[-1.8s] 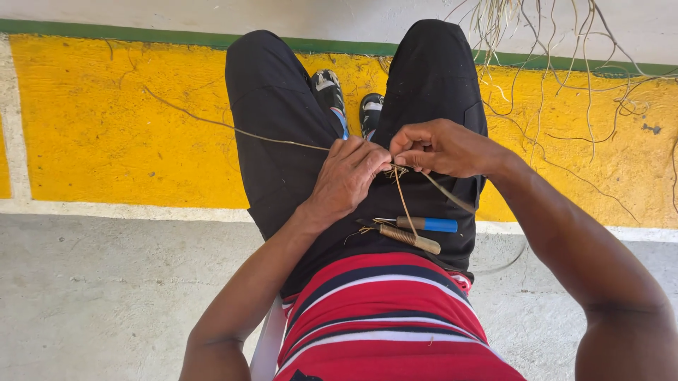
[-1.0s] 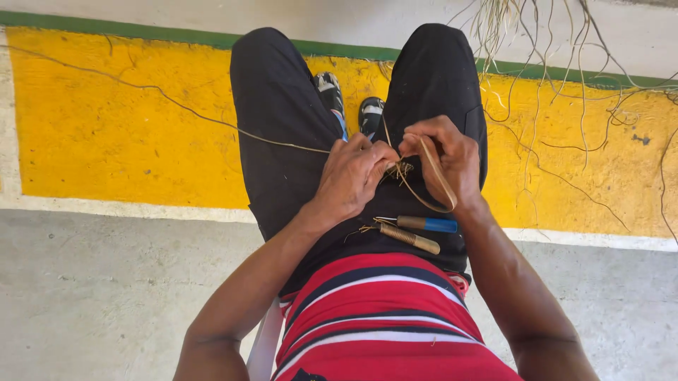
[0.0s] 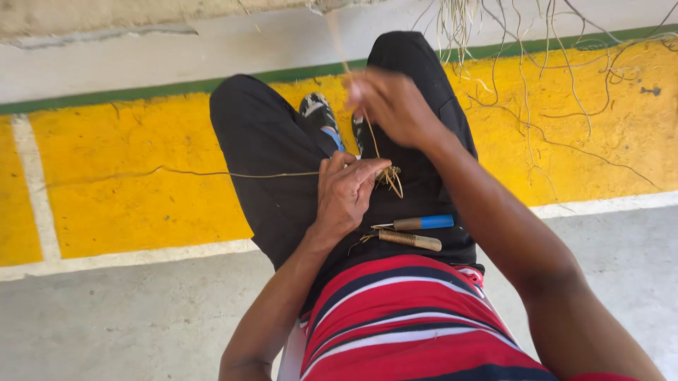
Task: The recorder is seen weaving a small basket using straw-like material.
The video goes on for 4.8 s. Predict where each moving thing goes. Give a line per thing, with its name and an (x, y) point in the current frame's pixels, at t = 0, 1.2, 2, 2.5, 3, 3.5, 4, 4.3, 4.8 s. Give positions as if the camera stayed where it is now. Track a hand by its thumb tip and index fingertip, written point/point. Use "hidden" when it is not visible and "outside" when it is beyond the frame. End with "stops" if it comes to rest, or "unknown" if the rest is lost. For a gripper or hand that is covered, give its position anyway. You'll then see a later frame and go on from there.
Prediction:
small round woven basket base: (387, 174) (386, 171) (379, 174) (377, 176) (389, 185) (386, 181) (386, 187) (373, 181) (376, 184)
thin flat straw weaving strand: (368, 119) (416, 84) (520, 86) (527, 101) (458, 208) (487, 186) (386, 135) (363, 116) (372, 137)
left hand: (377, 175)/(388, 162) (373, 171)/(384, 159) (370, 165)/(383, 155) (372, 172)/(384, 153) (383, 189)/(380, 179) (373, 184)/(377, 176) (370, 190)/(377, 182) (365, 181)/(365, 173) (372, 187)/(371, 177)
right hand: (358, 85)/(350, 81) (490, 36)/(521, 6) (404, 171)/(409, 168) (388, 175)/(389, 167) (394, 178)/(389, 174) (391, 151)/(391, 154) (393, 67)/(391, 74) (392, 143)/(388, 133) (391, 186)/(391, 176)

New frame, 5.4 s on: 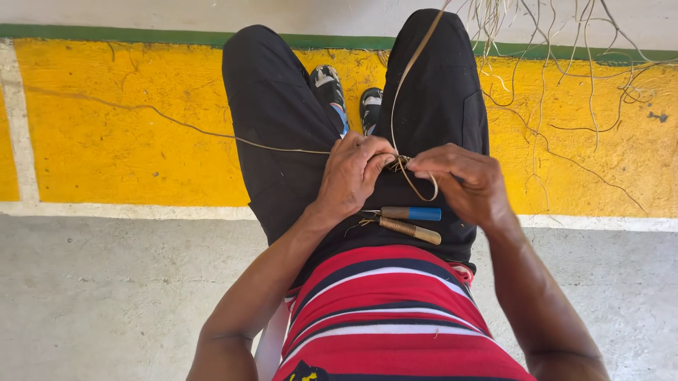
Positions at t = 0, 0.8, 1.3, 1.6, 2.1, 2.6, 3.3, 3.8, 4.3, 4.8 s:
thin flat straw weaving strand: (395, 106) hidden hidden (457, 66) (516, 50) (447, 197) (440, 183) (447, 133) (458, 62) (513, 30)
left hand: (390, 159)/(392, 151) (388, 155)/(394, 148) (382, 153)/(398, 141) (380, 150)/(398, 135) (383, 149)/(399, 133) (384, 156)/(396, 139) (389, 154)/(393, 148) (396, 161)/(399, 153) (387, 150)/(394, 143) (383, 152)/(398, 137)

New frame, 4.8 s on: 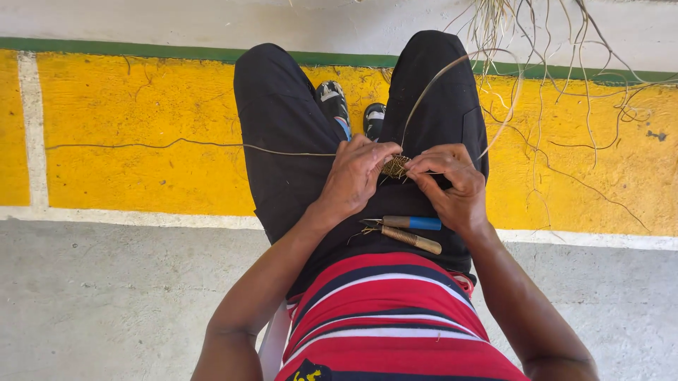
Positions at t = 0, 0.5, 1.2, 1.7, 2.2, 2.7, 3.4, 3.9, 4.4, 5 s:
thin flat straw weaving strand: (503, 52) (522, 85) (476, 166) (442, 156) (408, 184) (447, 171) (420, 196) (411, 133) (400, 61) (465, 80)
left hand: (385, 162)/(399, 148) (382, 164)/(400, 146) (386, 174)/(408, 154) (396, 177)/(397, 169) (392, 176)/(394, 168) (391, 166)/(399, 157) (389, 174)/(402, 159) (394, 168)/(407, 158) (383, 162)/(395, 153) (382, 165)/(388, 153)
right hand: (409, 176)/(414, 171) (408, 172)/(410, 167) (414, 159)/(411, 153) (416, 104)/(412, 100) (403, 137)/(404, 136) (410, 145)/(405, 132) (389, 141)/(386, 141) unknown

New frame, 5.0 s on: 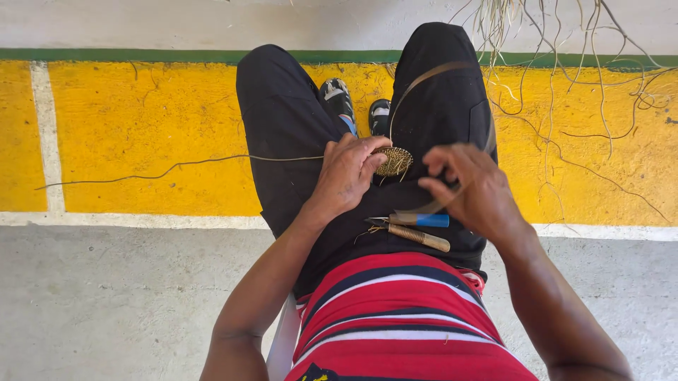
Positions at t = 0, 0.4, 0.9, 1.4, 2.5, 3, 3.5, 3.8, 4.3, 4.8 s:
small round woven basket base: (392, 161) (395, 175) (391, 171) (397, 164) (400, 160) (399, 161) (400, 163) (403, 162) (404, 159) (403, 168)
thin flat straw weaving strand: (466, 66) (446, 61) (450, 79) (449, 85) (450, 58) (447, 59) (445, 62) (459, 78) (458, 81) (459, 88)
blue-handled awl: (417, 219) (402, 222) (428, 218) (419, 197) (418, 186) (424, 196) (424, 193) (433, 185) (434, 193) (435, 201)
left hand: (383, 157)/(390, 145) (386, 172)/(385, 169) (382, 173)/(378, 164) (395, 169)/(388, 159) (400, 170)/(393, 163) (396, 170)/(388, 163) (397, 173)/(390, 163) (395, 167)/(385, 159) (403, 168)/(403, 157) (405, 176)/(405, 165)
right hand: (422, 184)/(430, 167) (405, 238)/(400, 213) (421, 230)/(425, 212) (408, 204)/(410, 169) (409, 193)/(407, 167) (409, 201)/(407, 170) (411, 198)/(411, 173) (419, 193)/(420, 169) (419, 198)/(418, 168) (417, 203)/(420, 176)

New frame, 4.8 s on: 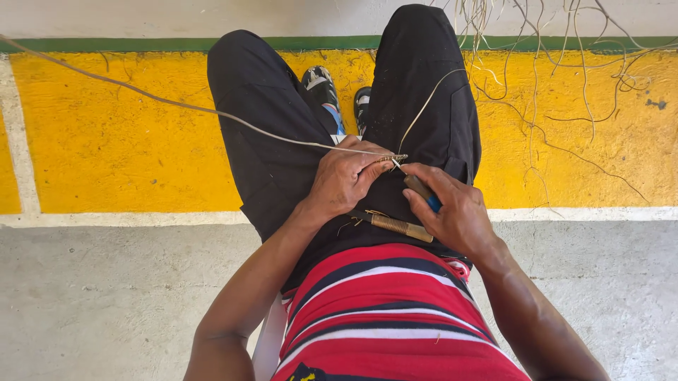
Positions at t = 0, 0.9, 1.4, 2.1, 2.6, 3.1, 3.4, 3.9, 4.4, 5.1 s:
blue-handled awl: (423, 192) (423, 194) (415, 188) (424, 200) (419, 178) (416, 182) (425, 192) (423, 194) (422, 195) (415, 184)
right hand: (405, 195)/(407, 166) (405, 200)/(406, 168) (404, 198)/(401, 168) (408, 196)/(404, 167) (413, 187)/(403, 163) (403, 192)/(401, 164) (406, 197)/(404, 163) (403, 197)/(398, 163) (403, 198)/(398, 166) (397, 190)/(393, 158)

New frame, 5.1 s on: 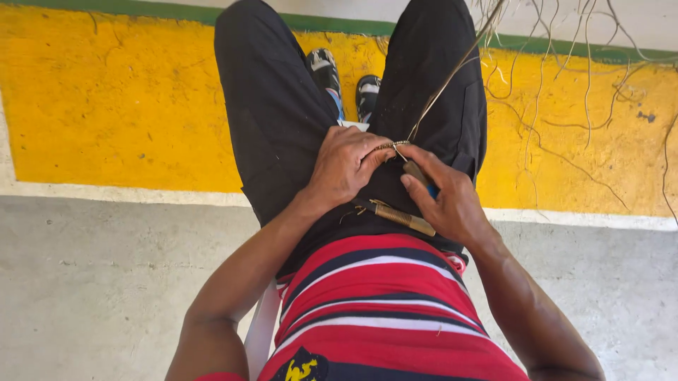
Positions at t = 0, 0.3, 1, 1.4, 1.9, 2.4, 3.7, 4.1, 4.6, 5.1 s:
small round woven basket base: (392, 145) (393, 148) (394, 152) (385, 139) (389, 132) (394, 139) (396, 139) (393, 135) stops
thin flat straw weaving strand: (463, 64) (464, 65) (464, 64) (459, 66) (466, 63) (474, 89) (455, 104) (488, 104) (538, 105) (547, 123)
blue-handled awl: (422, 179) (422, 182) (419, 186) (424, 204) (421, 217) stops
left hand: (391, 156)/(390, 148) (393, 160)/(393, 148) (392, 161)/(393, 148) (385, 145)/(384, 134) (380, 131)/(381, 122) (384, 138)/(388, 130) (390, 138)/(403, 125) (388, 129)/(402, 119) (386, 127)/(402, 117) (386, 133)/(403, 121)
right hand: (405, 184)/(404, 151) (404, 186)/(404, 152) (401, 189)/(399, 156) (407, 209)/(404, 175) (414, 160)/(420, 142) (402, 144)/(405, 133) (533, 76)/(527, 82) unknown

